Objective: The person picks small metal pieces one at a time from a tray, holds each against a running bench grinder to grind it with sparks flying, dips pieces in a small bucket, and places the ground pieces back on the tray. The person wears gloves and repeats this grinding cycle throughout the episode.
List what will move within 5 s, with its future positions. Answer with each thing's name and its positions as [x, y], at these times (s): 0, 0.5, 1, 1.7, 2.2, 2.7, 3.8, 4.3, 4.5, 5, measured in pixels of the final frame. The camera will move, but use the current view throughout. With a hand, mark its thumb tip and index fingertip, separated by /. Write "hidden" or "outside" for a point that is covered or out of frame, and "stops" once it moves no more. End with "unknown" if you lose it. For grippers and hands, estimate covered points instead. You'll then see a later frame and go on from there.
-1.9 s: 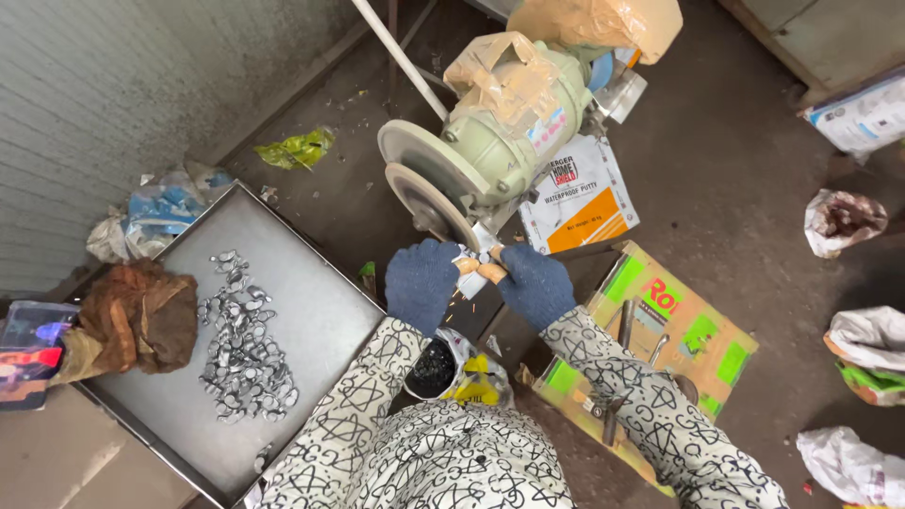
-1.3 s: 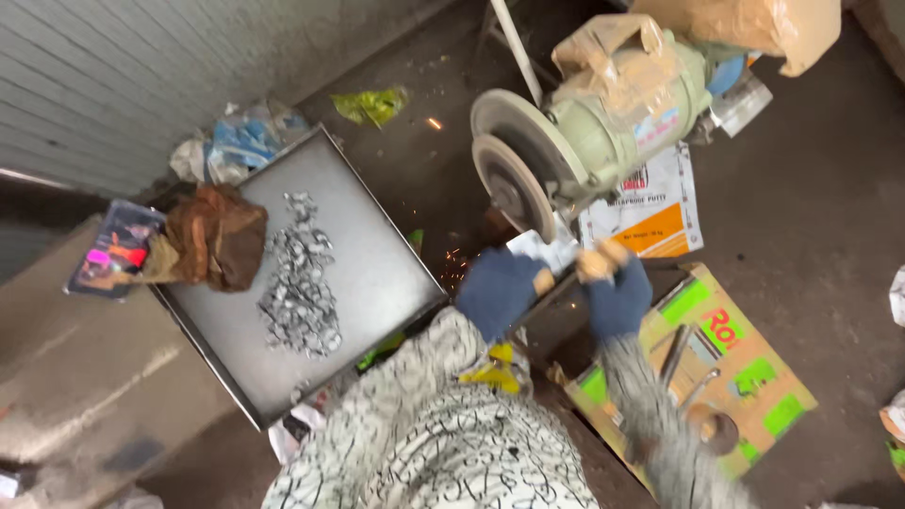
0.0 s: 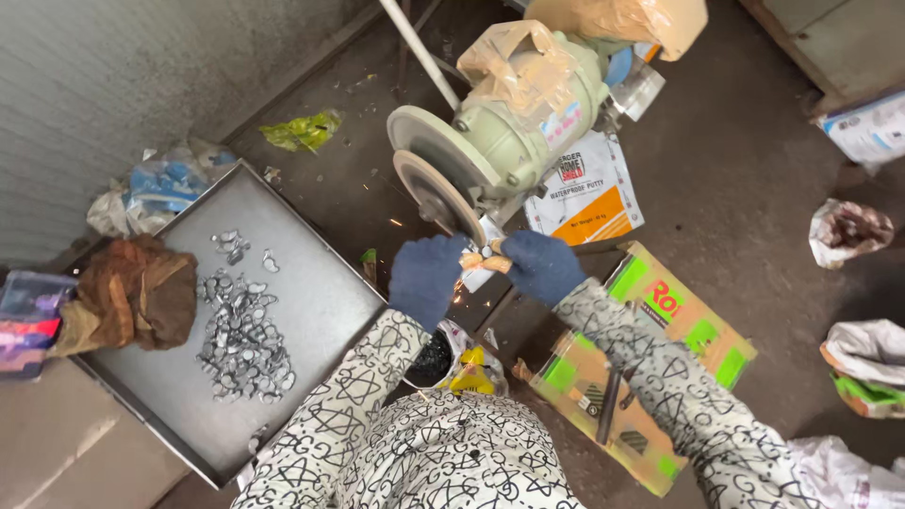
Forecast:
small metal piece: hidden hidden hidden hidden hidden hidden [478, 269] [485, 251] [482, 252] hidden
handful of small metal pieces: hidden [515, 319] hidden hidden hidden [496, 364] hidden hidden hidden hidden
left hand: [463, 260]/[462, 249] [480, 321]/[480, 293] [355, 267]/[352, 246] [458, 265]/[460, 240] [464, 271]/[462, 256] [444, 310]/[434, 275] [460, 275]/[459, 249] [467, 263]/[462, 251] [470, 268]/[469, 255] [336, 285]/[303, 267]
right hand: [489, 267]/[495, 251] [516, 286]/[506, 287] [423, 355]/[426, 345] [486, 266]/[497, 247] [491, 263]/[489, 246] [509, 313]/[489, 324] [478, 289]/[487, 272] [489, 265]/[491, 247] [495, 257]/[490, 239] [461, 343]/[449, 347]

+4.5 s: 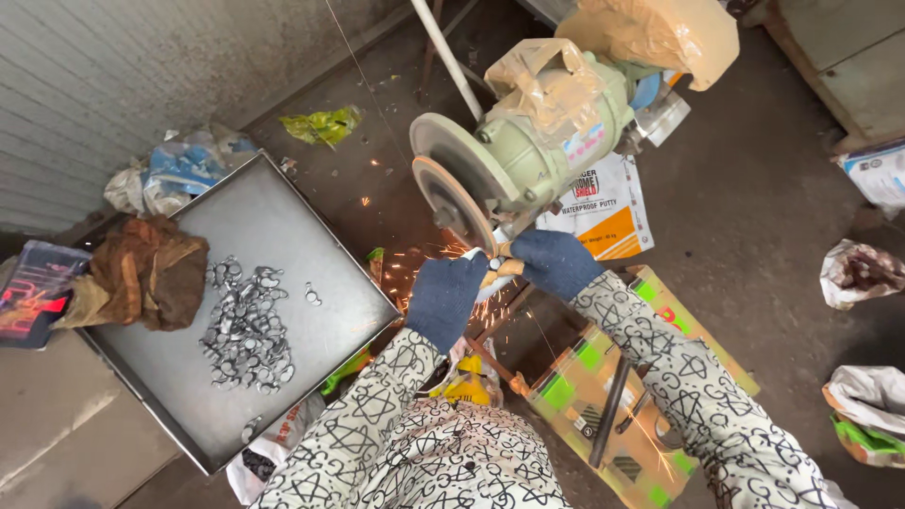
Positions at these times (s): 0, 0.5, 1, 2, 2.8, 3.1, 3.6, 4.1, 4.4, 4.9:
small metal piece: hidden hidden [468, 293] [496, 263] hidden hidden hidden hidden hidden hidden
small metal piece: hidden hidden hidden hidden [399, 286] [487, 285] [499, 259] [493, 263] hidden hidden
left hand: [480, 277]/[480, 265] [346, 281]/[315, 261] [454, 292]/[452, 276] [482, 277]/[483, 256] [403, 295]/[408, 278] [476, 297]/[479, 282] [475, 262]/[470, 254] [485, 277]/[481, 266] [448, 321]/[436, 297] [413, 325]/[422, 286]
right hand: [505, 269]/[502, 251] [463, 350]/[451, 354] [469, 307]/[479, 289] [505, 271]/[507, 252] [423, 338]/[436, 313] [483, 304]/[494, 283] [495, 274]/[508, 262] [507, 271]/[503, 253] [503, 336]/[489, 333] [433, 350]/[443, 325]

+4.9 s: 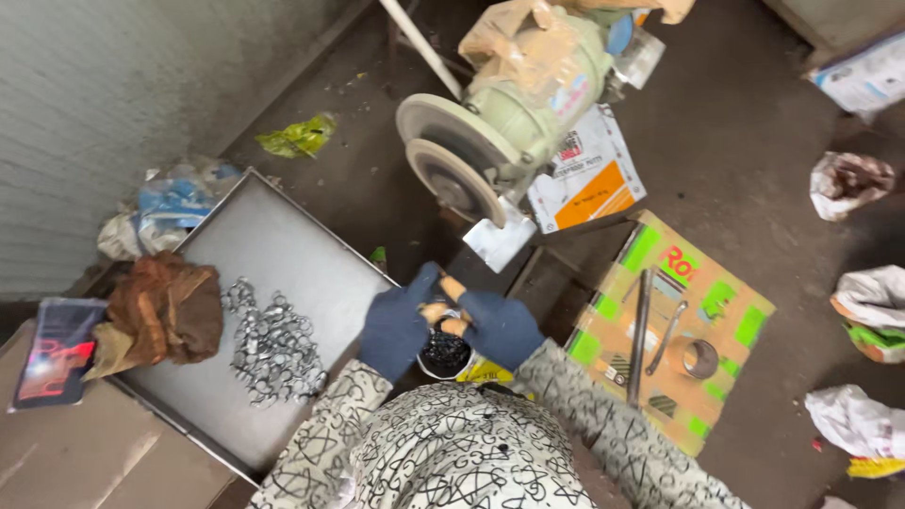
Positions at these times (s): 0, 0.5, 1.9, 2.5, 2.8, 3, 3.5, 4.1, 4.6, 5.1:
left hand: [428, 311]/[429, 272] [481, 257]/[486, 235] [380, 299]/[364, 280] [454, 312]/[464, 284] [478, 248]/[473, 233] [474, 245]/[470, 237] [483, 258]/[485, 234] [367, 281]/[361, 265] [479, 242]/[473, 234] [482, 252]/[479, 237]
right hand: [452, 331]/[457, 306] [490, 267]/[495, 240] [495, 316]/[486, 320] [474, 325]/[465, 300] [502, 250]/[510, 236] [504, 247]/[512, 231] [508, 239]/[506, 222] [459, 323]/[455, 317] [506, 248]/[512, 230] [510, 239]/[505, 224]

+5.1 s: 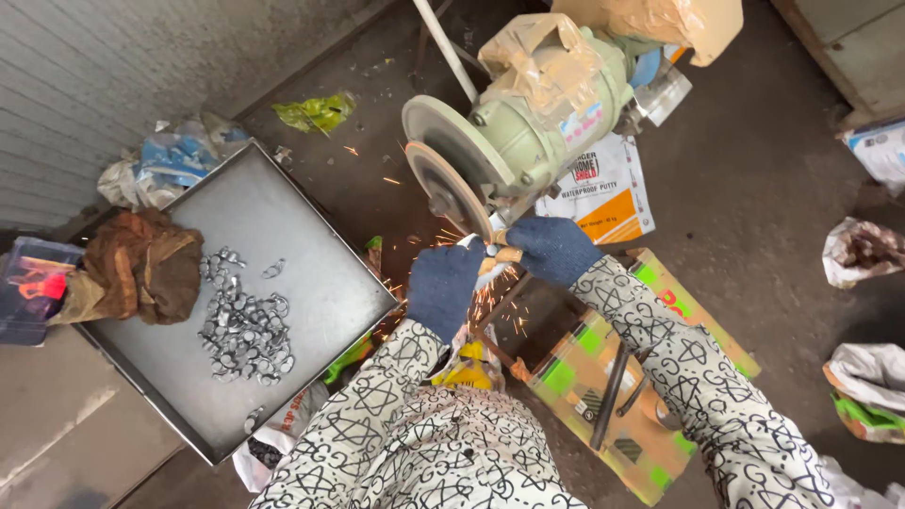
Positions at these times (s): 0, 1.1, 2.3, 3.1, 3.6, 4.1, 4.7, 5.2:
left hand: [474, 262]/[474, 247] [473, 266]/[472, 239] [278, 247]/[246, 236] [322, 277]/[301, 256] [346, 285]/[352, 259] [460, 283]/[468, 255] [460, 249]/[459, 235] [477, 260]/[474, 255]
right hand: [505, 254]/[503, 239] [489, 272]/[504, 255] [476, 349]/[462, 346] [439, 354]/[451, 330] [416, 355]/[423, 325] [472, 292]/[483, 273] [490, 260]/[503, 244] [497, 252]/[499, 234]

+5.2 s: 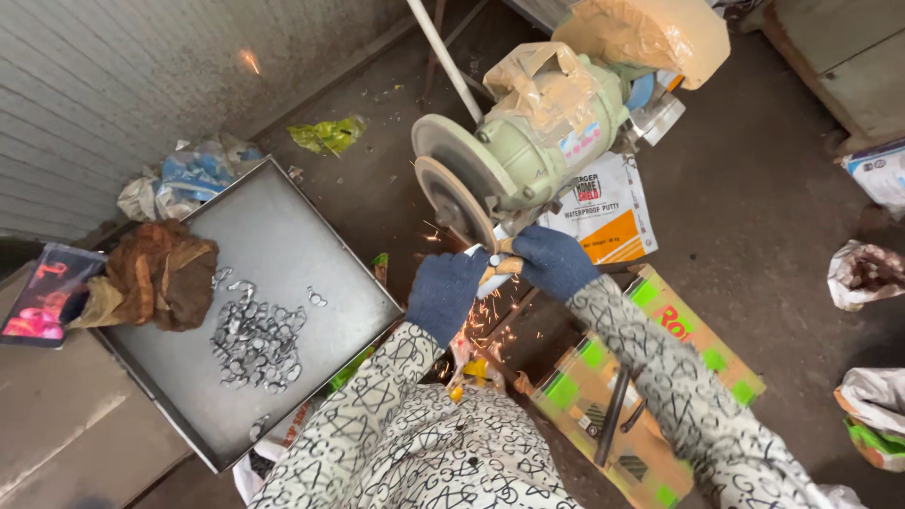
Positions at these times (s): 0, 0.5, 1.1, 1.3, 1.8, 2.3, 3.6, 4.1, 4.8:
small metal piece: hidden hidden [453, 311] [496, 272] [497, 262] hidden hidden hidden hidden
small metal piece: hidden hidden hidden hidden hidden hidden [484, 277] [498, 263] hidden
handful of small metal pieces: hidden [502, 383] hidden hidden hidden [485, 372] hidden hidden [487, 386]
left hand: [482, 274]/[480, 269] [339, 286]/[313, 270] [461, 315]/[460, 306] [475, 282]/[474, 260] [478, 276]/[478, 257] [427, 328]/[412, 308] [450, 291]/[450, 259] [470, 272]/[475, 253] [287, 268]/[236, 249]
right hand: [502, 266]/[504, 249] [566, 347]/[505, 332] [461, 340]/[474, 316] [492, 290]/[504, 272] [506, 272]/[507, 255] [492, 335]/[474, 341] [485, 293]/[493, 272] [499, 278]/[507, 263] [494, 357]/[474, 355]

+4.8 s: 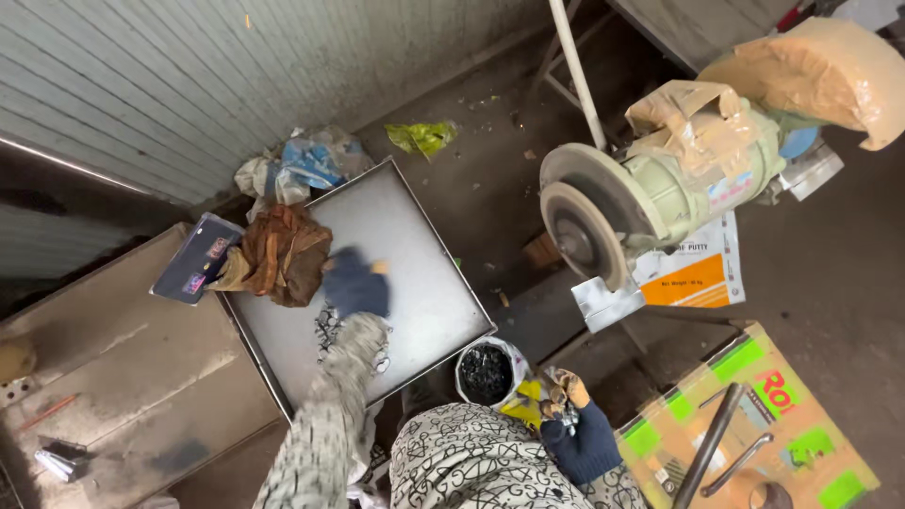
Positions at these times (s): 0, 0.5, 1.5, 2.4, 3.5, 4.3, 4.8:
left hand: [394, 264]/[353, 239] [429, 293]/[429, 282] [594, 305]/[592, 290] [572, 330]/[576, 305] [436, 313]/[429, 292] [581, 293]/[576, 281] [573, 308]/[585, 292]
right hand: [578, 388]/[555, 382] [516, 378]/[531, 354] [612, 300]/[612, 286] [580, 342]/[588, 322] [545, 381]/[533, 370] [599, 308]/[617, 293] [611, 306]/[613, 284]

